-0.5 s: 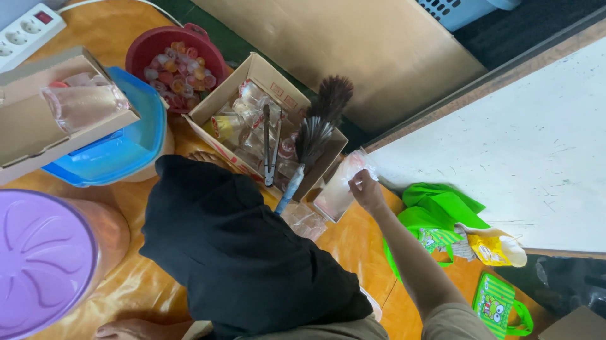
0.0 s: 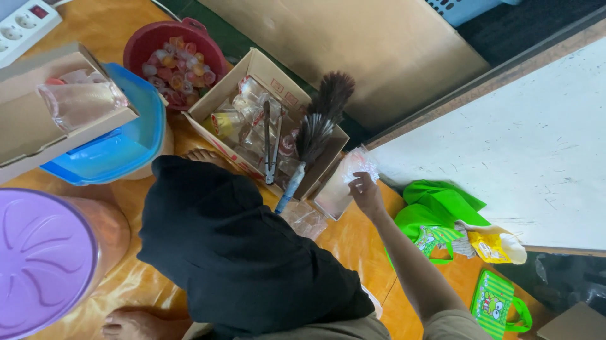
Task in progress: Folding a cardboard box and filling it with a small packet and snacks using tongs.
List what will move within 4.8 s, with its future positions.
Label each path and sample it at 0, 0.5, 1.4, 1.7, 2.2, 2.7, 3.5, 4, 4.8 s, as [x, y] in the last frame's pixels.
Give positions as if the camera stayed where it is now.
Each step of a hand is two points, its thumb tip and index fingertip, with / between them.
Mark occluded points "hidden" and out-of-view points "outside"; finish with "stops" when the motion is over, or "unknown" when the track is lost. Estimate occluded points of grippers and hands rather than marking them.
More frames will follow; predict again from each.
small clear plastic bag: [358, 167] [151, 158] outside outside outside outside outside outside outside
round purple lid: [19, 259] [19, 259] [19, 259] [19, 259] [19, 259] [19, 259] [28, 252] [40, 242] [97, 320]
right hand: [353, 186]/[354, 176] [186, 167]/[170, 156] outside outside outside outside [53, 253]/[69, 218] [59, 222]/[73, 200] [70, 306]/[54, 321]

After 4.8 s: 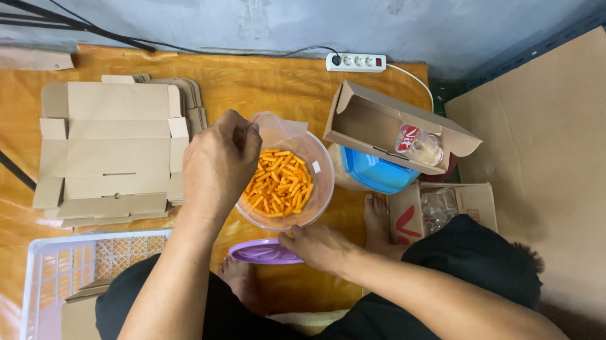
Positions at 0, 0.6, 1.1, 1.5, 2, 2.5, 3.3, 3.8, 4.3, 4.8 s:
small clear plastic bag: [278, 129] [282, 129] [286, 127] [284, 127] [264, 128] [266, 135] [267, 139] [274, 143] [277, 150] [269, 145]
round purple lid: [270, 251] [251, 253] [258, 243] [261, 244] [277, 245] stops
metal tongs: hidden hidden hidden hidden [466, 252] [443, 239] [395, 226] [313, 194] [306, 189] [316, 187]
left hand: [253, 130]/[249, 136] [255, 131]/[250, 136] [259, 131]/[253, 136] [256, 125]/[249, 133] [270, 121]/[269, 130] [245, 134]/[240, 138] [251, 133]/[243, 136] [257, 138]/[252, 138] [260, 146]/[255, 146] [251, 144]/[247, 146]
right hand: [302, 239]/[285, 237] [295, 239]/[283, 238] [296, 239]/[291, 239] [304, 236]/[298, 235] [505, 232]/[507, 234] [433, 250]/[441, 248] [438, 267]/[429, 220] [331, 194]/[322, 189] [328, 192]/[319, 186] [340, 192]/[331, 187]

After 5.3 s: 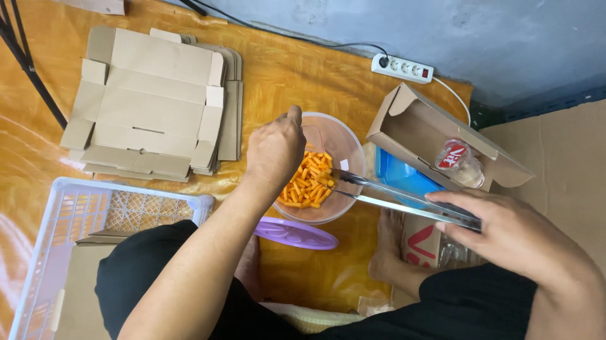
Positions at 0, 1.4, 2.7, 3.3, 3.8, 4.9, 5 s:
metal tongs: [402, 199] [400, 182] [377, 188] [369, 191] [336, 184] [391, 191] [405, 185]
pinch of orange snack sticks: [326, 178] [324, 152] hidden hidden hidden hidden hidden
pinch of orange snack sticks: hidden hidden hidden hidden hidden [313, 170] [317, 151]
left hand: [282, 133]/[290, 130] [304, 142]/[301, 143] [306, 156]/[315, 154] [285, 133]/[290, 127] [300, 133]/[298, 125] [274, 129]/[279, 126] [276, 131]/[280, 127]
right hand: [442, 228]/[428, 198] [435, 215]/[424, 177] [402, 214]/[397, 181] [392, 213]/[387, 188] [352, 197]/[347, 187] [429, 215]/[417, 190] [450, 215]/[434, 185]

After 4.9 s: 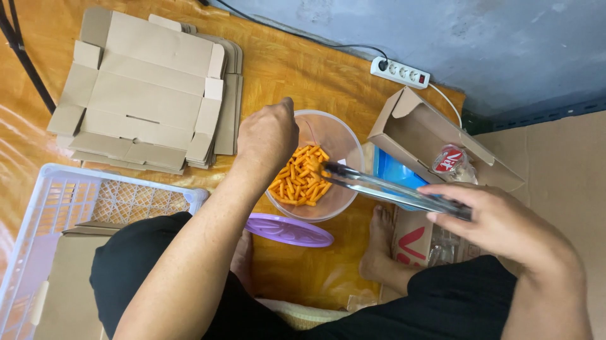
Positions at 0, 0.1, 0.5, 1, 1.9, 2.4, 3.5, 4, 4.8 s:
small clear plastic bag: [305, 132] [305, 132] [310, 142] [308, 140] [314, 133] [317, 137] [312, 135] [312, 138] [316, 141]
metal tongs: [396, 191] [410, 185] [399, 174] [395, 177] [339, 188] [320, 181] [395, 188] [336, 190] [320, 190]
pinch of orange snack sticks: [317, 167] [322, 148] [318, 135] hidden hidden hidden hidden hidden hidden
left hand: [279, 125]/[284, 122] [280, 126]/[284, 123] [295, 124]/[294, 129] [287, 130]/[291, 128] [298, 125]/[294, 122] [301, 130]/[299, 124] [287, 125]/[290, 122] [296, 130]/[294, 124] [299, 134]/[299, 124]
right hand: [430, 216]/[418, 192] [450, 216]/[436, 187] [437, 208]/[427, 177] [436, 211]/[424, 176] [361, 202]/[352, 189] [339, 186]/[328, 182] [427, 214]/[415, 190] [358, 204]/[354, 194] [343, 202]/[333, 192]

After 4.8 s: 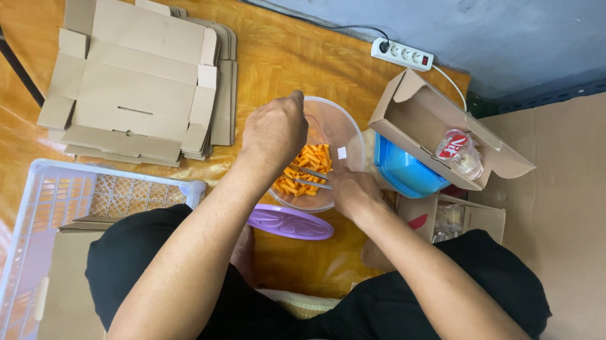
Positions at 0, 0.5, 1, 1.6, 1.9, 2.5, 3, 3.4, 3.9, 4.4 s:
small clear plastic bag: [313, 129] [312, 129] [312, 129] [313, 130] [312, 130] [307, 127] [309, 135] [318, 143] [301, 123] [313, 130]
metal tongs: [319, 179] [321, 177] [325, 179] [322, 177] [322, 177] [359, 182] [398, 174] [369, 167] [385, 171] [321, 173]
pinch of orange snack sticks: hidden hidden hidden hidden [293, 170] [306, 171] [321, 143] [325, 147] hidden hidden
left hand: [294, 123]/[294, 112] [295, 122]/[292, 112] [295, 120]/[293, 112] [296, 120]/[293, 113] [294, 121]/[292, 111] [291, 118]/[289, 110] [286, 125]/[293, 119] [298, 133]/[301, 130] [279, 111]/[282, 106] [296, 122]/[295, 112]
right hand: [342, 192]/[332, 181] [346, 189]/[337, 182] [348, 189]/[339, 180] [349, 180]/[342, 182] [348, 182]/[342, 184] [388, 194]/[378, 179] [439, 207]/[427, 172] [402, 198]/[396, 167] [414, 200]/[407, 172] [348, 179]/[338, 177]

